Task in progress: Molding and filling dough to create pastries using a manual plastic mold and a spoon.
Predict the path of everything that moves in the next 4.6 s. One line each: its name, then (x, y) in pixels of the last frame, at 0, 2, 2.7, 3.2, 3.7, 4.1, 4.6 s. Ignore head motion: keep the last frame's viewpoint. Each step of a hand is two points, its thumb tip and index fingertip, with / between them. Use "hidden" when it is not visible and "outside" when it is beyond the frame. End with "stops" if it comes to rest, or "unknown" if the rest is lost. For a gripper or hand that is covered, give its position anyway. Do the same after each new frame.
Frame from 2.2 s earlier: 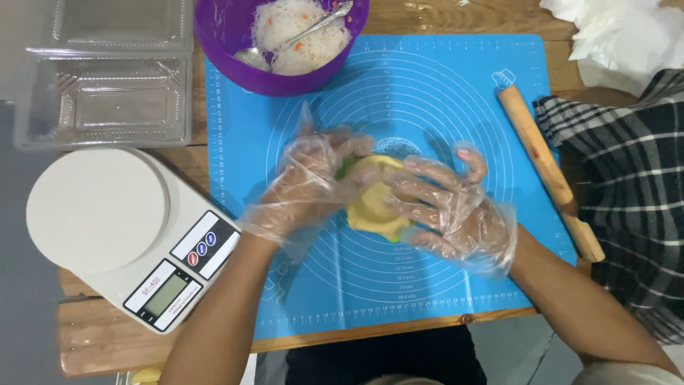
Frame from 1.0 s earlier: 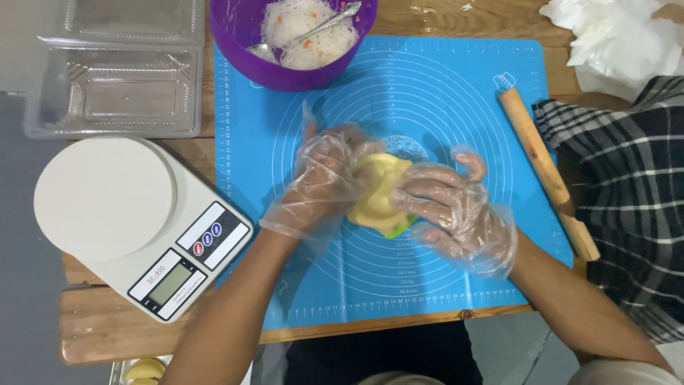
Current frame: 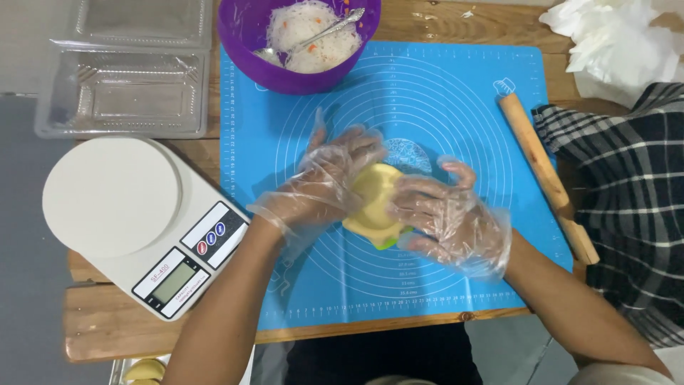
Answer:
purple bowl of noodle filling: (299, 38) (315, 33) (331, 34) (332, 30) (336, 30) stops
metal spoon: (307, 41) (302, 56) (328, 72) (323, 88) (332, 96) (336, 64) (353, 48)
left hand: (377, 194)/(387, 152) (281, 114)/(240, 59) (307, 121)/(251, 77) (316, 122)/(258, 69) (317, 120)/(261, 71) (312, 121)/(248, 78) (310, 120)/(249, 80)
right hand: (406, 247)/(384, 208) outside/(397, 12) (406, 63)/(411, 56) (373, 105)/(398, 91) (352, 95)/(365, 103) (354, 54)/(357, 63) (369, 39)/(374, 58)

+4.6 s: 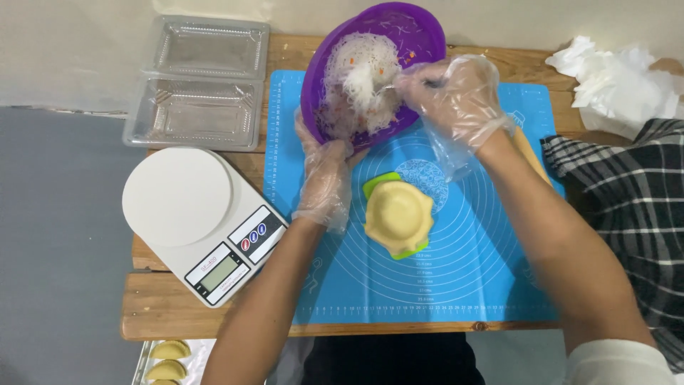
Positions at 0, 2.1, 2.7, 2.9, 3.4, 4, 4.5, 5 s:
purple bowl of noodle filling: (373, 73) (362, 86) (342, 75) (339, 74) (346, 77) stops
metal spoon: (387, 86) (433, 201) (349, 88) (357, 76) stops
left hand: (346, 142)/(296, 108) (342, 129)/(288, 104) (333, 104)/(278, 95) (332, 92)/(278, 82) (338, 111)/(277, 98) (340, 119)/(287, 98) (347, 121)/(294, 100) (353, 123)/(299, 99)
right hand: (400, 79)/(403, 94) (531, 188)/(512, 202) (400, 76)/(401, 56) (432, 145)/(425, 131) (416, 229)/(398, 223) (419, 235)/(415, 192) (436, 225)/(413, 198) (434, 226)/(420, 200)

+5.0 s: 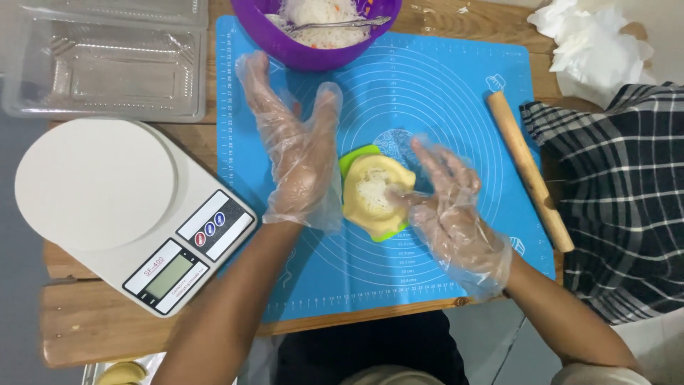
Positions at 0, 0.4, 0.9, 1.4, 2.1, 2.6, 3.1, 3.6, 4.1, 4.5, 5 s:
green plastic pastry mold: (375, 194) (375, 194) (375, 194) (375, 194) (375, 194) (375, 194) (375, 194) (375, 194) (380, 196) (394, 230) (395, 214)
yellow pastry dough: (377, 196) (377, 196) (377, 196) (377, 196) (377, 196) (377, 196) (377, 196) (377, 196) (382, 197) (396, 229) (397, 214)
left hand: (331, 89)/(257, 55) (342, 114)/(300, 80) (362, 179)/(360, 108) (370, 175)/(371, 116) (347, 143)/(366, 113) (364, 161)/(373, 124) (369, 175)/(368, 132) (366, 165)/(375, 126) (364, 177)/(377, 158) (388, 188)/(387, 189) (391, 169)/(388, 171)
right hand: (421, 208)/(404, 179) (430, 214)/(408, 181) (413, 219)/(387, 199) (462, 197)/(464, 153) (440, 207)/(445, 150) (418, 217)/(398, 191) (451, 201)/(490, 149) (461, 188)/(443, 149) (458, 191)/(435, 164) (455, 242)/(437, 201) (498, 218)/(455, 192)

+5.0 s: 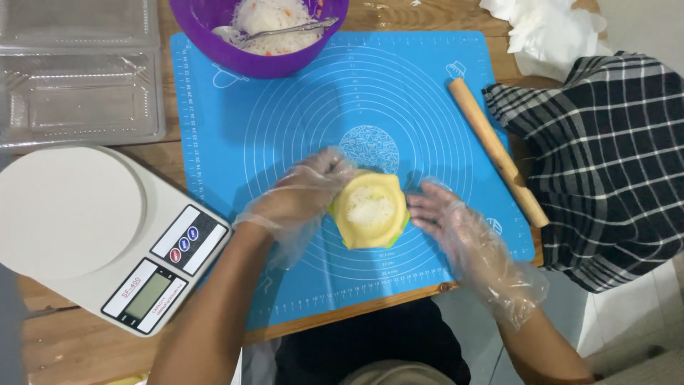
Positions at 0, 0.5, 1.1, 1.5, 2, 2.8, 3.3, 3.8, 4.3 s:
green plastic pastry mold: (369, 212) (383, 195) (398, 194) (397, 192) (393, 192) (383, 185) (386, 173) (390, 162) (401, 178)
yellow pastry dough: (370, 211) (382, 193) (395, 191) (394, 188) (388, 185) (379, 177) (378, 159) (383, 134) (391, 181)
left hand: (351, 168)/(352, 171) (360, 151)/(367, 163) (365, 153)/(360, 166) (362, 156)/(357, 164) (364, 158)/(356, 165) (370, 158)/(369, 156) (377, 148)/(376, 150) (386, 166)/(352, 145) (428, 185)/(404, 162)
right hand: (461, 205)/(423, 183) (424, 214)/(411, 186) (434, 199)/(430, 178) (429, 196)/(427, 178) (415, 191)/(417, 172) (387, 191)/(392, 162) (370, 201)/(380, 164) (390, 184)/(402, 144) (442, 124)/(389, 149)

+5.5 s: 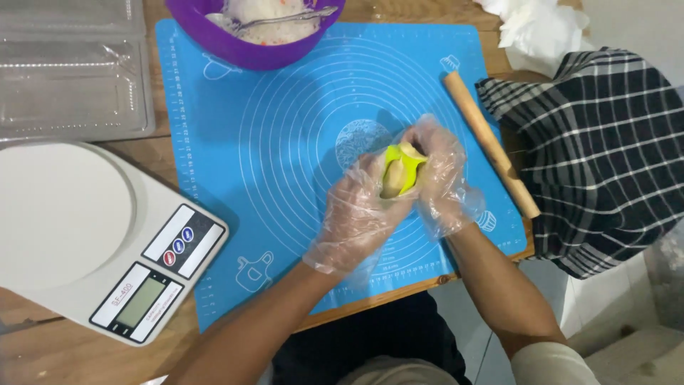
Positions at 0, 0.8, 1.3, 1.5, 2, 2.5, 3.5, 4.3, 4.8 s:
green plastic pastry mold: (402, 171) (412, 180) (407, 167) (409, 177) (412, 175) (395, 158) (362, 130) (390, 164) (389, 162)
yellow pastry dough: (397, 174) (408, 183) (399, 170) (403, 180) (406, 178) (391, 161) hidden (382, 169) (381, 166)
strip of excess dough: hidden hidden hidden hidden hidden hidden (455, 198) (473, 163) (473, 163)
left hand: (426, 184)/(400, 162) (419, 200)/(399, 173) (420, 190)/(397, 154) (420, 206)/(402, 160) (417, 204)/(404, 164) (385, 177)/(385, 146) (392, 140)/(358, 111) (413, 182)/(394, 155) (410, 179)/(389, 154)
right hand: (410, 139)/(399, 150) (421, 125)/(390, 159) (453, 112)/(400, 146) (442, 115)/(396, 148) (430, 127)/(394, 142) (411, 173)/(423, 143) (451, 151)/(452, 156) (418, 108)/(383, 141) (416, 110)/(385, 134)

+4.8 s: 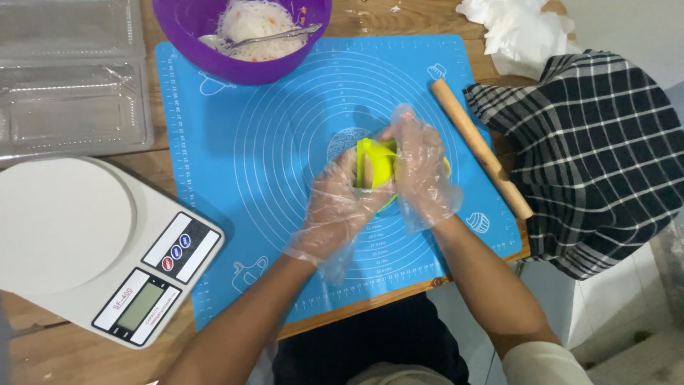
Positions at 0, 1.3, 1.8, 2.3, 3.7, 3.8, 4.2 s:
green plastic pastry mold: (376, 166) (361, 153) (359, 152) (356, 151) (357, 151) (356, 150) (351, 139)
yellow pastry dough: (369, 170) hidden hidden hidden (357, 153) (358, 152) (366, 154)
left hand: (396, 181)/(376, 158) (392, 171)/(353, 126) (382, 168)/(341, 129) (387, 157)/(345, 122) (338, 120)/(350, 116) (337, 123)/(346, 119) (359, 147)/(356, 110)
right hand: (399, 115)/(372, 139) (366, 165)/(368, 139) (367, 162)/(369, 140) (366, 159)/(365, 136) (388, 157)/(379, 138) (387, 156)/(379, 137) (375, 150)/(374, 130)

